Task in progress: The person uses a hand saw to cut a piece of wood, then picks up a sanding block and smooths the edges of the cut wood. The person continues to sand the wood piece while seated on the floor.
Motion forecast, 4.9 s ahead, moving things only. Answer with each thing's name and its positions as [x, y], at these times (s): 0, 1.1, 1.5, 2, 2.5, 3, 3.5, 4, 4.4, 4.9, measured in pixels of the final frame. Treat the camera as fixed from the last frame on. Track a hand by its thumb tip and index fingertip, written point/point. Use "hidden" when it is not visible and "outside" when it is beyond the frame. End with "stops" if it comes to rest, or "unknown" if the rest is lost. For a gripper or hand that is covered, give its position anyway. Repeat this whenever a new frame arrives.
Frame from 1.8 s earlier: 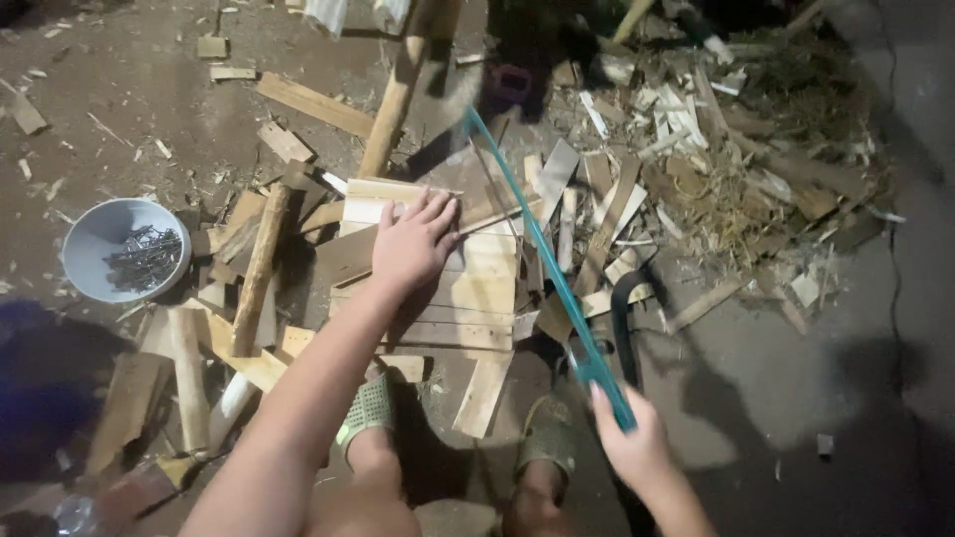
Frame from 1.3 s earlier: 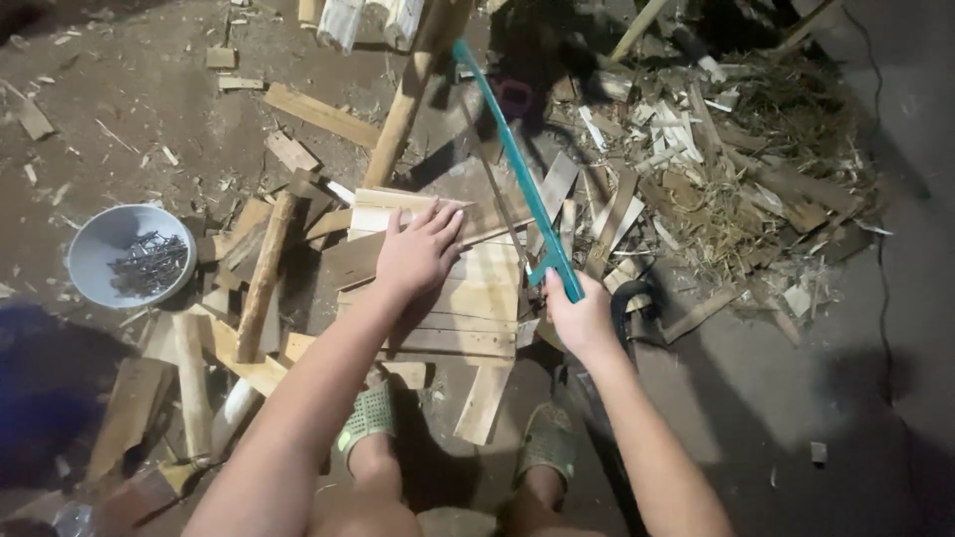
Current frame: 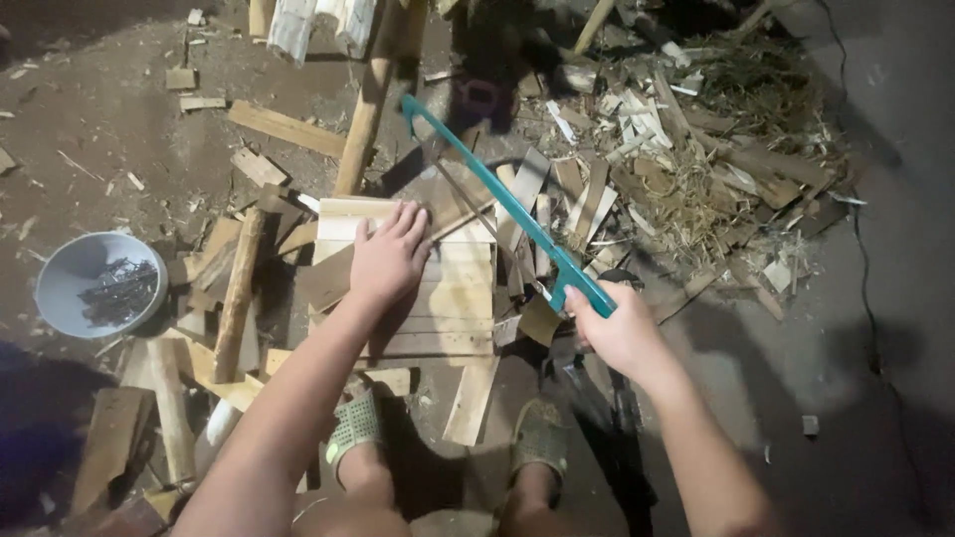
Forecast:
teal hacksaw: [504, 206] [512, 236] [505, 213] [520, 242] [503, 202] [516, 243] [545, 249] [510, 208] [475, 166] [518, 256]
right hand: [571, 295]/[579, 334] [571, 352]/[566, 362] [567, 301]/[566, 334] [586, 358]/[582, 381] [564, 299]/[568, 338] [579, 372]/[572, 380] [634, 363]/[626, 381] [579, 306]/[582, 337] [523, 268]/[530, 292] [576, 386]/[572, 397]

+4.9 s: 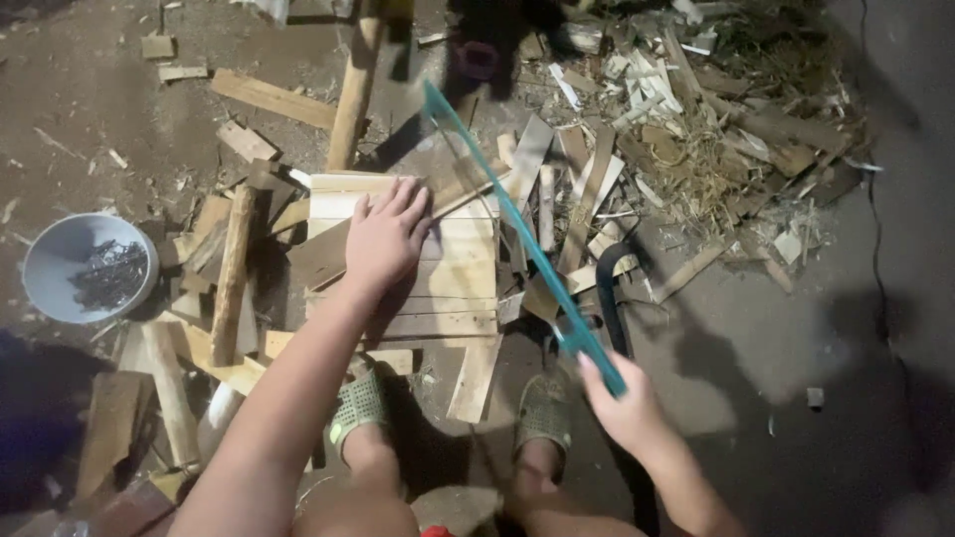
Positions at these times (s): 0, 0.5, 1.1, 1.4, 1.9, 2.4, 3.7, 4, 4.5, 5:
teal hacksaw: [522, 236] [493, 168] [561, 263] [482, 151] [539, 252] [527, 217] [521, 219] [521, 216] [525, 243] [469, 155]
flat brown wooden plank: [398, 219] [397, 225] [400, 222] [397, 230] [399, 223] [392, 225] [399, 218] [389, 222] [405, 244] [411, 244]
left hand: [430, 224]/[423, 190] [433, 231]/[430, 199] [433, 228]/[431, 196] [439, 232]/[440, 204] [434, 226]/[435, 198] [430, 227]/[430, 197] [430, 230]/[425, 193] [426, 224]/[424, 193] [441, 250]/[436, 216] [440, 248]/[443, 218]
right hand: [582, 369]/[577, 380] [553, 274]/[551, 294] [641, 398]/[632, 415] [527, 259]/[529, 284] [601, 383]/[592, 408] [597, 321]/[601, 356] [588, 339]/[584, 356] [583, 323]/[578, 337] [584, 365]/[582, 378] [520, 263]/[534, 292]

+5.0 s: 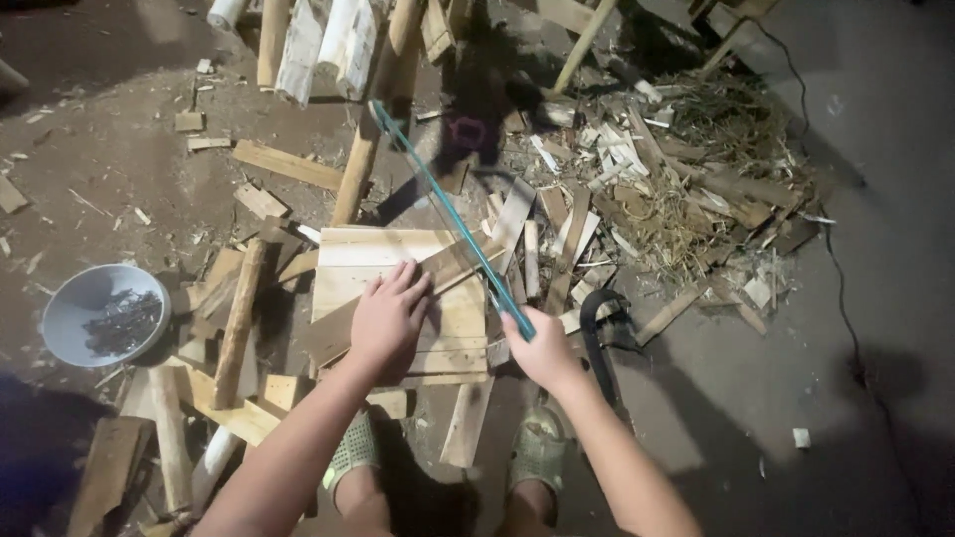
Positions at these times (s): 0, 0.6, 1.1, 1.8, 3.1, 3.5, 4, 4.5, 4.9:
teal hacksaw: [454, 219] [528, 284] [446, 219] [512, 282] [525, 300] [505, 274] [457, 244] [459, 265] [504, 288]
flat brown wooden plank: [401, 300] [403, 300] [403, 295] [397, 296] [394, 294] [393, 293] [384, 297] stops
left hand: [429, 303]/[431, 276] [434, 303]/[434, 277] [430, 303]/[435, 276] [424, 300]/[423, 270] [421, 307]/[422, 276] [420, 302]/[424, 273] [413, 300]/[417, 272] stops
right hand: [502, 315]/[515, 342] [602, 372]/[614, 405] [502, 313]/[516, 337] [587, 387]/[581, 399] [607, 418]/[601, 433] [568, 370]/[576, 398] [509, 338]/[523, 365] [518, 361]/[539, 386] [578, 397]/[576, 411]

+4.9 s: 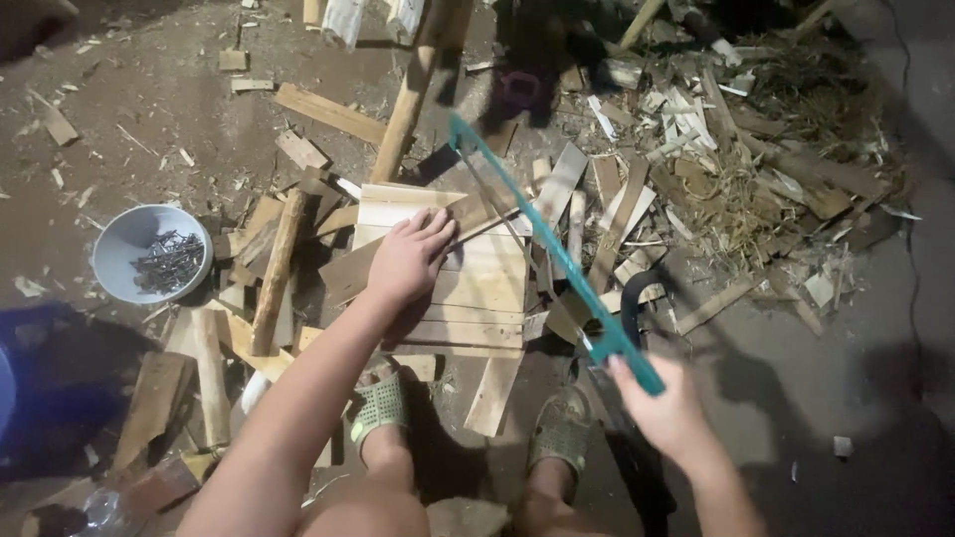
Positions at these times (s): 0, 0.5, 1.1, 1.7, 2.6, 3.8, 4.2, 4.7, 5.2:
teal hacksaw: [549, 251] [499, 178] [539, 243] [517, 211] [505, 189] [494, 176] [543, 255] [499, 177] [515, 194]
right hand: [615, 371]/[612, 385] [544, 285]/[551, 314] [588, 370]/[586, 383] [567, 327]/[570, 351] [560, 295]/[567, 326] [543, 292]/[547, 315] [600, 372]/[606, 409] [546, 290]/[547, 315] [567, 305]/[572, 325]

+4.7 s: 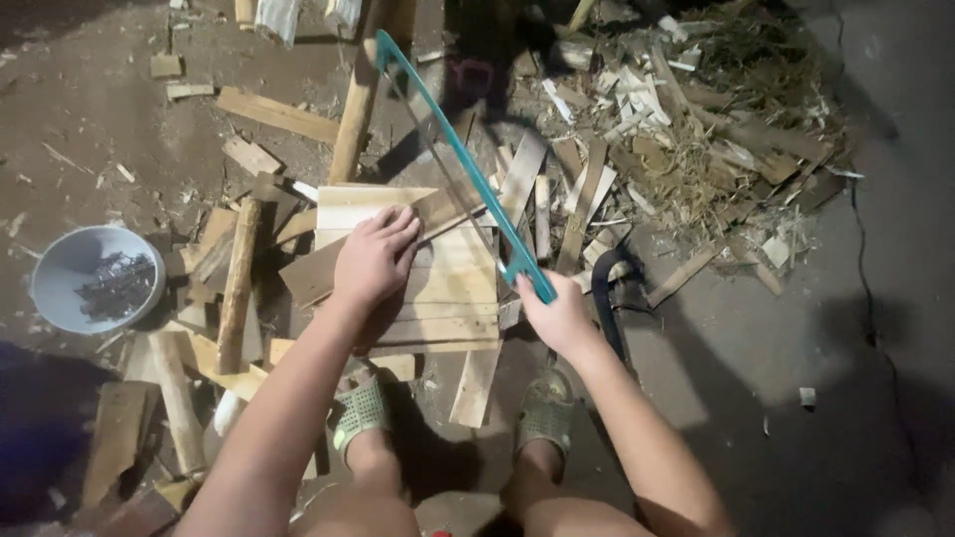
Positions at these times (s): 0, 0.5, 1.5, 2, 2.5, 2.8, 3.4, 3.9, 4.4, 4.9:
teal hacksaw: [463, 167] [482, 183] [477, 199] [465, 171] [513, 235] [514, 237] [586, 242] [646, 255] [676, 286] [659, 290]
flat brown wooden plank: [386, 240] [387, 233] [381, 234] [387, 236] [381, 233] [380, 229] [371, 191] [369, 186] [422, 240] [434, 238]
left hand: [418, 246]/[421, 220] [416, 239]/[422, 216] [415, 240]/[418, 216] [414, 245]/[417, 215] [407, 239]/[409, 210] [408, 239]/[407, 209] [377, 210]/[365, 215] [358, 208]/[353, 196] [376, 275]/[380, 244] [373, 285]/[378, 256]
right hand: [520, 277]/[522, 301] [542, 290]/[548, 309] [532, 316]/[540, 342] [521, 288]/[521, 298] [589, 344]/[590, 362] [588, 347]/[589, 359] [625, 397]/[623, 394] [666, 392]/[660, 401] [665, 373]/[665, 363] [617, 386]/[641, 372]

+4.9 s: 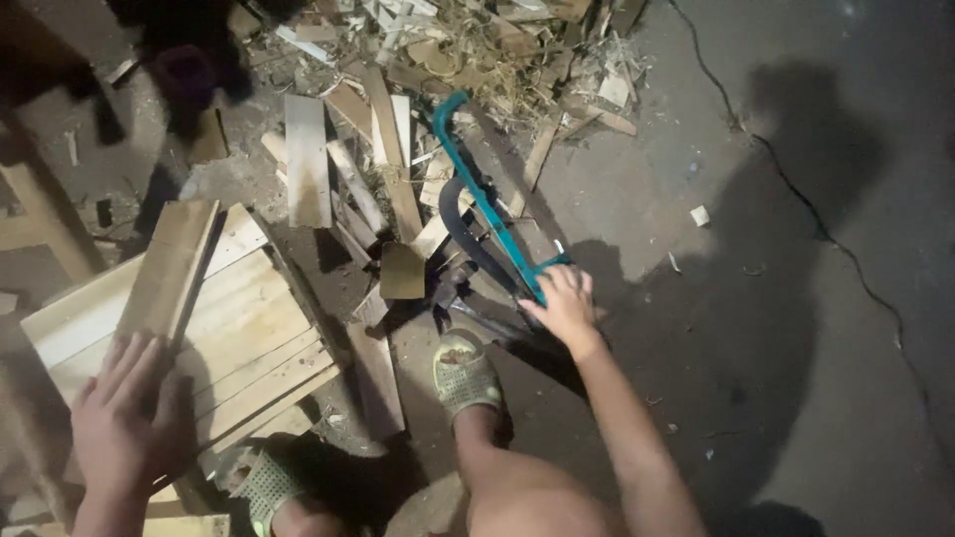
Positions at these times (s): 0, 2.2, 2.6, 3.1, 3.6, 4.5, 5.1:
teal hacksaw: [495, 201] [443, 233] stops
flat brown wooden plank: [152, 321] [32, 402] stops
round wooden stick: hidden outside outside [73, 500] [77, 478] [135, 489] [118, 496]
sandpaper piece: [403, 270] [504, 250] [456, 263] [197, 322] [203, 308] [215, 335] [236, 307]
left hand: [175, 379]/[163, 343] outside [13, 510]/outside [134, 508]/[73, 508] [108, 517]/[41, 525] outside outside
right hand: [523, 302]/[539, 276] [512, 249]/[535, 236] [454, 263]/[489, 236] [192, 347]/[205, 351] [218, 313]/[234, 315] [209, 350]/[196, 358] [242, 315]/[293, 319]

